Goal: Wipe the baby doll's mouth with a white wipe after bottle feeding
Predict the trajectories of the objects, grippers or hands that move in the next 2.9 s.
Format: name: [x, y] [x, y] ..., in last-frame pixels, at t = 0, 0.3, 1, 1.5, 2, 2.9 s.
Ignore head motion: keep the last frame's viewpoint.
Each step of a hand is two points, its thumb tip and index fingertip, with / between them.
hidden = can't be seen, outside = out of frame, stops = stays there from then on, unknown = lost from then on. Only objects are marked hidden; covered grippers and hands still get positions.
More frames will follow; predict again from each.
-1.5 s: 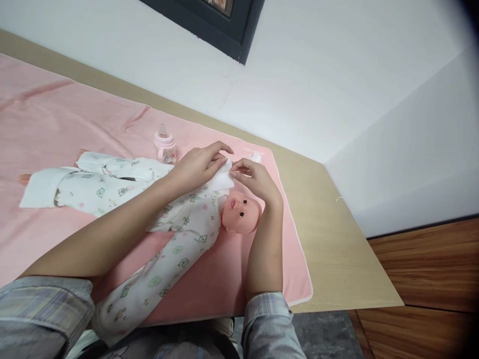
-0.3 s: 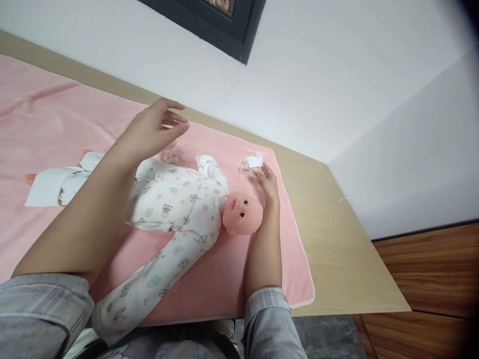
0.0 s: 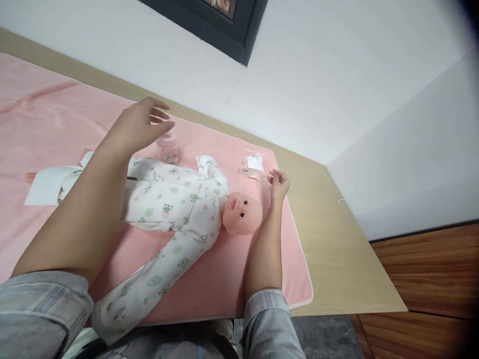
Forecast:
pink baby bottle: [168, 149] [168, 149] [165, 144] [170, 128] [220, 157] [236, 155]
clear bottle cap: [265, 182] [265, 182] [263, 183] [276, 166] [253, 145] [257, 145]
left hand: [173, 124]/[169, 111] [158, 139]/[156, 122] [181, 150]/[166, 134] [189, 138]/[178, 114] [223, 170]/[227, 140] [231, 167]/[231, 135]
right hand: [276, 176]/[273, 171] [267, 181]/[269, 174] [259, 188]/[266, 178] [269, 166]/[280, 159] [243, 151]/[262, 125] [239, 154]/[272, 123]

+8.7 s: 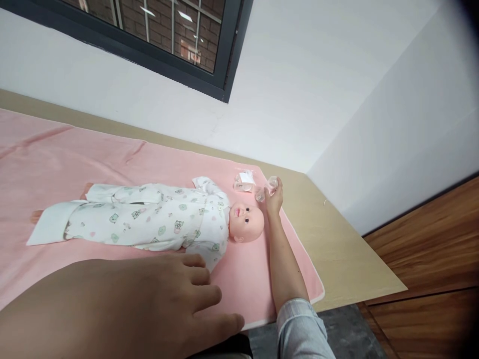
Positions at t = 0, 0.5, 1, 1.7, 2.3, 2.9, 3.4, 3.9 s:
pink baby bottle: [266, 190] [267, 192] [270, 181] [229, 176] [198, 159] [173, 169] [169, 172] [164, 170]
clear bottle cap: [272, 183] [275, 185] [282, 174] [239, 164] [280, 171] [263, 200] stops
right hand: [267, 188]/[277, 178] [269, 187]/[280, 179] [272, 175]/[288, 167] [231, 178]/[249, 154] [272, 174]/[289, 164] [261, 201]/[268, 193] [261, 203]/[270, 193] [261, 197]/[270, 193]

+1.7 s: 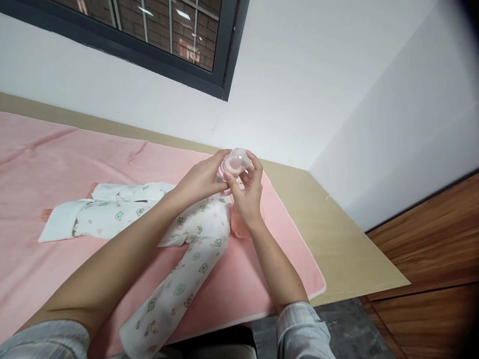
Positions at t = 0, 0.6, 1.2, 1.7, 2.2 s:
pink baby bottle: [229, 173] [199, 157] [174, 167] [170, 170] [166, 169]
clear bottle cap: [238, 161] [280, 167] [264, 197] stops
left hand: [231, 182]/[235, 156] [197, 167]/[202, 152] [175, 177]/[173, 164] [170, 179]/[169, 168] [168, 175]/[158, 152]
right hand: [230, 174]/[248, 150] [272, 170]/[289, 160] [262, 198]/[269, 190] [262, 200]/[271, 190] [262, 194]/[271, 190]

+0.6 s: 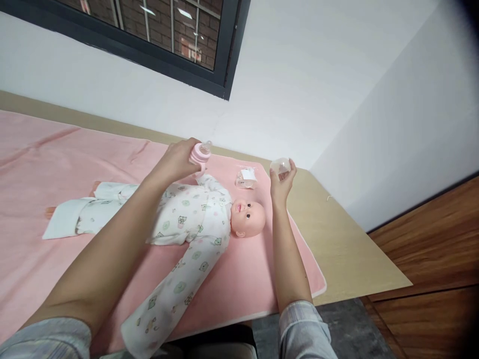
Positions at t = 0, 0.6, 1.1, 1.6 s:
pink baby bottle: [199, 157] [175, 167] [171, 170] [167, 168]
clear bottle cap: [281, 167] [264, 196] stops
left hand: [197, 166]/[203, 151] [176, 177]/[174, 163] [171, 178]/[170, 167] [169, 174]/[159, 152]
right hand: [272, 170]/[290, 160] [263, 198]/[270, 189] [262, 199]/[272, 190] [263, 194]/[272, 189]

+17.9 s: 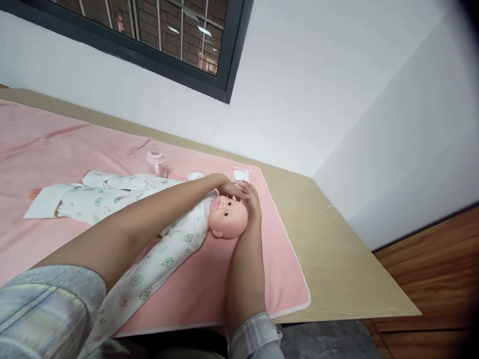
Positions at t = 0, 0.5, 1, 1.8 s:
white wipe: [242, 176] [242, 176] [242, 174] [220, 181]
left hand: [247, 203]/[244, 205] [222, 173]/[225, 175] [219, 176]/[220, 178] [215, 177]/[220, 169]
right hand: [244, 184]/[243, 181] [243, 180]/[237, 180] [252, 180]/[244, 178] [224, 181]/[228, 177]

